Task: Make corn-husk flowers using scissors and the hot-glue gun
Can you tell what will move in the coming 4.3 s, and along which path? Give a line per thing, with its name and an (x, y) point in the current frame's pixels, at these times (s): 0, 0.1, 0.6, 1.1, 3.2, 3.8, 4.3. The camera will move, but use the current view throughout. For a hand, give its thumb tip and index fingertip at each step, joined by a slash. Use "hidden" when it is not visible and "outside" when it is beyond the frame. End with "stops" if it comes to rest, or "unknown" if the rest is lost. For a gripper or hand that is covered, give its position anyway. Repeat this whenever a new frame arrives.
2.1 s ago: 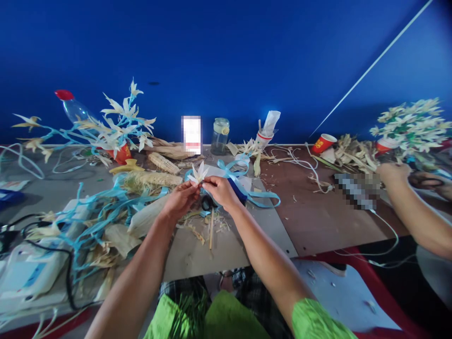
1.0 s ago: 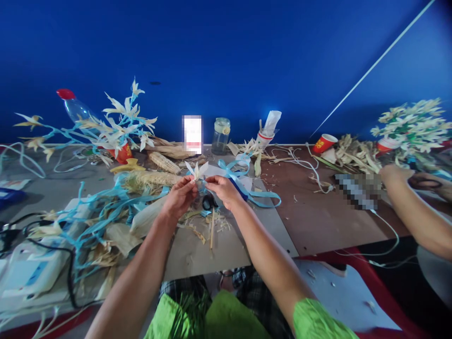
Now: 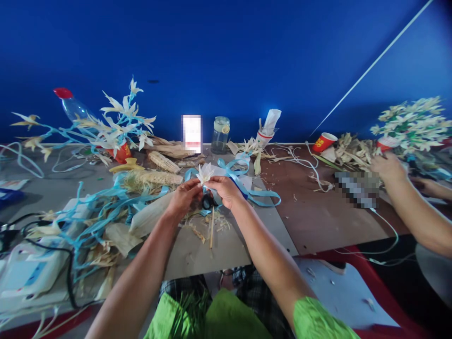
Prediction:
white corn-husk flower: (203, 176) (205, 176) (197, 174) (193, 172) (174, 167) (182, 167) (185, 168)
blue hot-glue gun: (239, 189) (239, 189) (239, 189) (239, 189) (272, 212) (265, 178) (289, 165)
light blue ribbon: (253, 193) (253, 193) (251, 192) (228, 173) (223, 196) (223, 183) (219, 191)
left hand: (205, 186)/(205, 184) (205, 185)/(205, 183) (198, 180)/(196, 178) (194, 179)/(193, 177) (178, 174)/(174, 171) (184, 176)/(181, 173) (186, 176)/(184, 173)
right hand: (203, 184)/(205, 184) (203, 183)/(205, 184) (209, 177)/(208, 179) (232, 169)/(229, 169) (278, 213)/(263, 202) (266, 176)/(243, 178) (284, 187)/(289, 193)

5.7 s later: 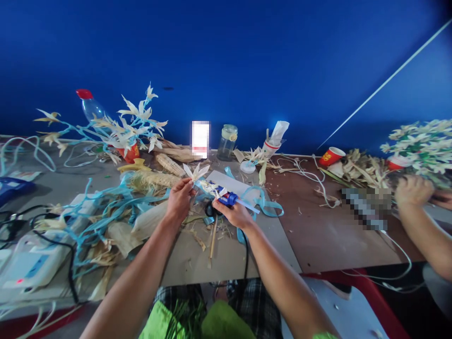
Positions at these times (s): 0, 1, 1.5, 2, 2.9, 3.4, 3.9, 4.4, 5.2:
right hand: (214, 203)/(214, 206) (214, 203)/(214, 207) (214, 203)/(215, 209) (214, 203)/(215, 208) (215, 204)/(215, 208) (214, 204)/(215, 207) (217, 202)/(217, 206) (216, 202)/(217, 206) (221, 199)/(223, 201)

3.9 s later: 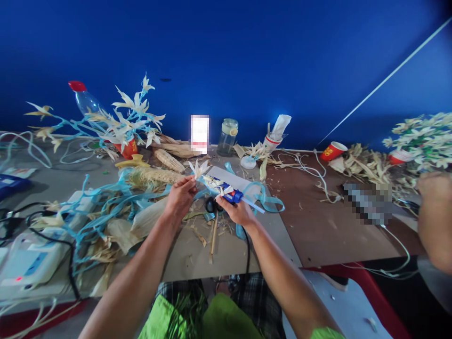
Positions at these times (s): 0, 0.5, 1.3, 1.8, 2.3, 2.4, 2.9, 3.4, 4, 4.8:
white corn-husk flower: (198, 171) (199, 171) (197, 171) (198, 171) (199, 171) (198, 171) (199, 171) (203, 174) (210, 177) (220, 177)
blue hot-glue gun: (230, 195) (228, 194) (232, 192) (241, 176) (235, 179) (238, 178) (251, 180) (252, 190) stops
light blue ribbon: (257, 196) (258, 196) (258, 196) (243, 215) (243, 214) (243, 214) (244, 212) (238, 215) (206, 191) (210, 191)
left hand: (199, 180)/(196, 178) (199, 180)/(198, 178) (198, 179)/(195, 177) (198, 180)/(196, 178) (199, 181)/(196, 179) (198, 181)/(195, 179) (198, 180)/(195, 178) (202, 183)/(201, 182) (204, 186)/(207, 183) (208, 188)/(213, 182)
right hand: (217, 198)/(217, 202) (217, 198)/(218, 202) (222, 195)/(223, 197) (235, 183)/(241, 181) (231, 187)/(241, 180) (233, 184)/(243, 179) (246, 189)/(257, 183) (212, 184)/(209, 180) (206, 185)/(207, 188) (216, 180)/(215, 187)

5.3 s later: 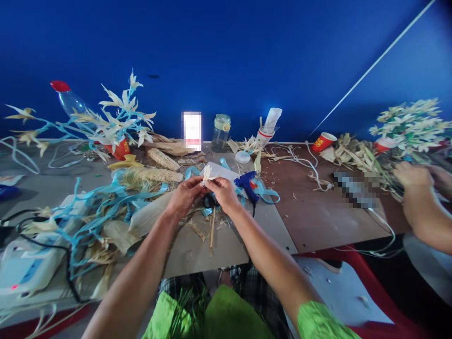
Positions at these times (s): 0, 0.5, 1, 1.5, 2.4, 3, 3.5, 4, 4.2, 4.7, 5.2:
light blue ribbon: (206, 190) (205, 190) (206, 190) (210, 184) (208, 183) (210, 182) (206, 181) (208, 186) (206, 183) (205, 182) (208, 186)

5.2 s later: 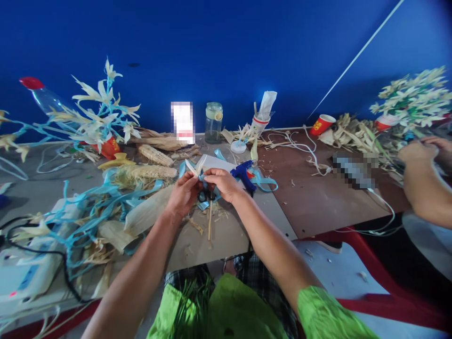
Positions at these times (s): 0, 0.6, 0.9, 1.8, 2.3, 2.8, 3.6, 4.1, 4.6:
white corn-husk flower: (196, 169) (200, 170) (206, 171) (195, 171) (198, 170) (198, 173) (196, 172) (192, 172) (191, 172)
right hand: (203, 178)/(202, 178) (201, 179)/(200, 182) (206, 178)/(202, 180) (203, 181)/(198, 180) (201, 181)/(197, 181) (201, 184)/(202, 184) (204, 179)/(206, 181) (199, 186)/(200, 187) (200, 185)/(199, 185)

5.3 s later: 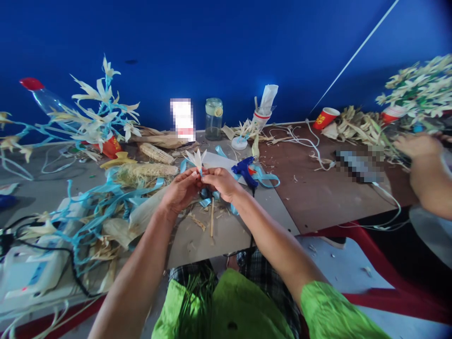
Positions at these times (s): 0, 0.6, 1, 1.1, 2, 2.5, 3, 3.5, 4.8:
white corn-husk flower: (198, 162) (197, 163) (195, 164) (195, 164) (193, 166) (187, 168) (192, 165) (191, 166) (195, 167)
left hand: (199, 174)/(202, 171) (199, 175)/(201, 174) (200, 177)/(200, 177) (199, 177)/(201, 175) (196, 173)/(197, 172) (194, 171)/(191, 177) (192, 171)/(200, 168) (197, 173)/(195, 173) (199, 175)/(198, 177)

